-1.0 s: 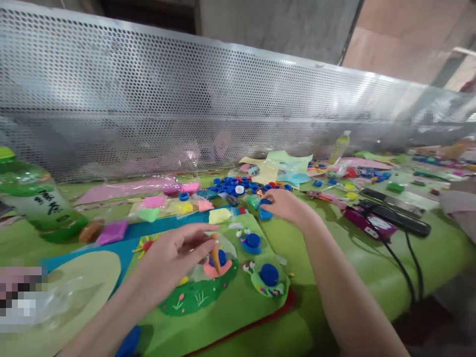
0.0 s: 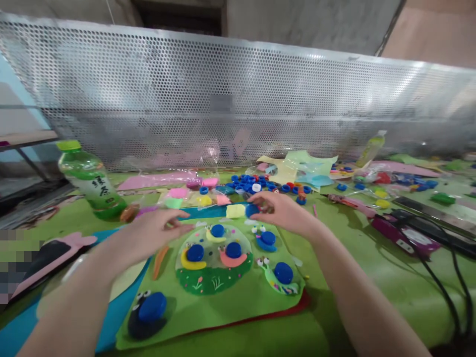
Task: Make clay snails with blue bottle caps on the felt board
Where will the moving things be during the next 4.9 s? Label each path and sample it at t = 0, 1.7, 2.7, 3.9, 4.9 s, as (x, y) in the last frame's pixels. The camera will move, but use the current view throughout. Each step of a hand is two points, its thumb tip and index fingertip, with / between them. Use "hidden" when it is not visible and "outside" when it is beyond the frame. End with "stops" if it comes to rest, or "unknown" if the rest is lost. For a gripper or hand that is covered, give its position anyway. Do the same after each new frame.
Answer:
blue bottle cap: (251, 210) (212, 215) (201, 197) (191, 203) (188, 199)
pink hot glue gun: (353, 205) (347, 172) (284, 168) (283, 203) (288, 204)
left hand: (190, 228)/(190, 218) (217, 228)/(219, 203) (207, 210)/(203, 186) (204, 217)/(188, 188) (201, 214)/(182, 185)
right hand: (250, 216)/(248, 204) (329, 176)/(333, 185) (291, 187)/(282, 180) (277, 225)/(280, 235) (280, 228)/(282, 231)

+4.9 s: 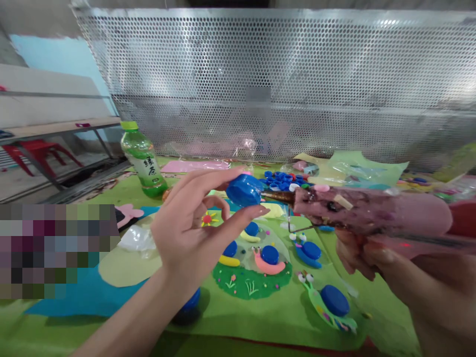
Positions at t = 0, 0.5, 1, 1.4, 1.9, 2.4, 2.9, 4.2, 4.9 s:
pink hot glue gun: (368, 217) (369, 216) (367, 214) (365, 213) (358, 212) (357, 216) (358, 214) (354, 208) (390, 190)
left hand: (255, 211)/(243, 173) (254, 208)/(247, 171) (252, 206)/(241, 169) (249, 203)/(238, 165) (233, 186)/(237, 163) (239, 185)/(243, 176) (243, 188)/(247, 181) (240, 188)/(244, 178) (239, 189)/(238, 178)

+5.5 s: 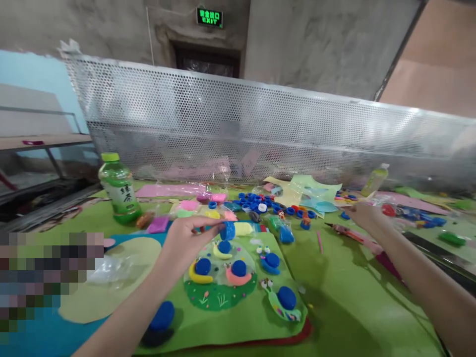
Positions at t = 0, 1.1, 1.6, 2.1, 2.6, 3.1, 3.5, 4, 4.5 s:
blue bottle cap: (228, 231) (207, 213) (204, 207) (231, 232) (234, 236) (232, 234) (229, 226) (229, 233) (227, 235)
orange clay snail body: hidden hidden (218, 244) (247, 241) (245, 244) (242, 242) (227, 233) (220, 249) (219, 249)
left hand: (223, 226)/(223, 222) (202, 210)/(202, 209) (198, 207)/(199, 202) (220, 232)/(225, 228) (226, 235)/(229, 236) (225, 233)/(229, 234) (214, 224)/(219, 219) (213, 234)/(218, 220) (216, 233)/(217, 220)
right hand: (336, 201)/(348, 217) (168, 278)/(169, 267) (222, 252)/(227, 260) (250, 252)/(252, 253) (250, 256)/(252, 255) (245, 254)/(251, 250) (223, 284)/(238, 314) (233, 260)/(230, 307) (241, 251)/(238, 298)

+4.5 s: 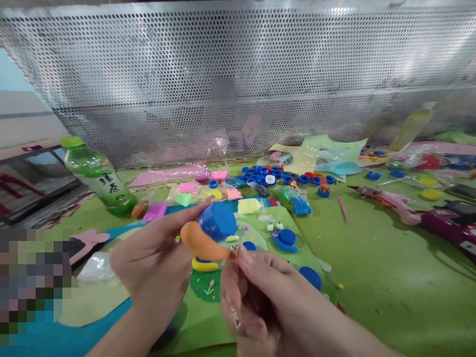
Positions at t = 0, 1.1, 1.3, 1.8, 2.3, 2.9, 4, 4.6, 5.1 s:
blue bottle cap: (218, 221) (250, 260) (255, 265) (273, 229) (271, 232) (267, 230) (265, 235) (263, 237) (264, 240)
orange clay snail body: (204, 245) (236, 280) (236, 285) (253, 239) (251, 238) (247, 237) (243, 245) (243, 247) (243, 252)
left hand: (203, 220)/(197, 204) (240, 235)/(255, 234) (239, 238)/(258, 237) (241, 254)/(232, 198) (253, 250)/(264, 213) (228, 236)/(226, 252) (230, 236)/(229, 268) (240, 259)/(239, 266) (259, 290)/(226, 255)
right hand: (235, 248)/(237, 317) (255, 248)/(250, 244) (259, 251)/(263, 250) (281, 214)/(286, 226) (276, 217)/(282, 229) (273, 216)/(279, 228) (271, 222)/(277, 235) (269, 219)/(278, 238) (269, 224)/(281, 241)

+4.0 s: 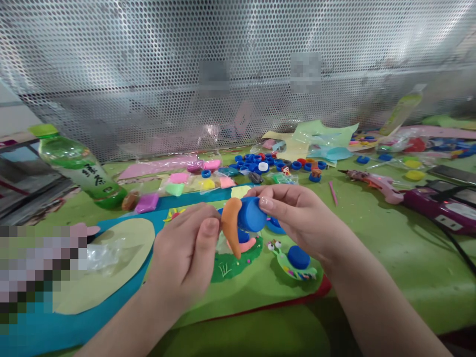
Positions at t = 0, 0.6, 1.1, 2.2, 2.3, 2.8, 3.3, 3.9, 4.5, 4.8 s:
blue bottle cap: (252, 215) (251, 217) (252, 220) (243, 223) (245, 222) (244, 223) (246, 223) (243, 229) (240, 234) (238, 234)
orange clay snail body: (231, 225) (231, 227) (231, 233) (224, 235) (226, 235) (226, 234) (227, 235) (228, 243) (223, 247) (221, 246)
left hand: (217, 218)/(218, 248) (225, 237)/(228, 246) (246, 266)/(216, 238) (253, 253)/(200, 247) (252, 253)/(196, 251) (245, 246)/(195, 252) (247, 279)/(192, 251) (216, 225)/(209, 244) (212, 228)/(208, 247) (214, 220)/(195, 252)
right hand: (257, 201)/(265, 215) (256, 199)/(266, 218) (255, 203)/(269, 221) (246, 207)/(258, 223) (246, 205)/(260, 223) (246, 207)/(259, 224) (249, 208)/(261, 220) (244, 219)/(255, 223) (242, 225)/(252, 226) (240, 227)/(249, 226)

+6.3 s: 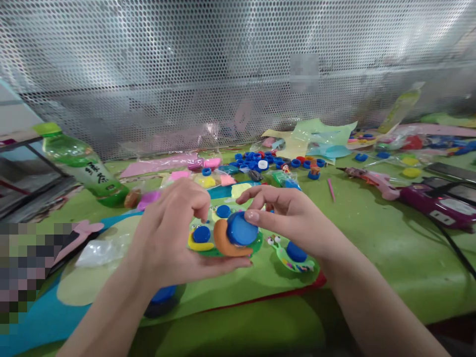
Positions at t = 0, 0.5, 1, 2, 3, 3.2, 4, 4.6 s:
blue bottle cap: (242, 229) (242, 228) (240, 222) (247, 220) (246, 230) (248, 208) (241, 216) (239, 222)
orange clay snail body: (225, 244) (224, 242) (223, 235) (230, 232) (229, 241) (233, 216) (228, 228) (225, 234)
left hand: (242, 256)/(200, 223) (242, 263)/(199, 221) (243, 240)/(210, 223) (238, 248)/(186, 218) (221, 268)/(179, 215) (207, 195)/(199, 228) (221, 210)/(206, 231) (219, 208)/(202, 231)
right hand: (241, 217)/(255, 225) (242, 216)/(254, 224) (242, 210)/(254, 219) (247, 205)/(264, 218) (245, 216)/(261, 222) (251, 196)/(262, 207) (243, 204)/(252, 211) (240, 210)/(250, 217)

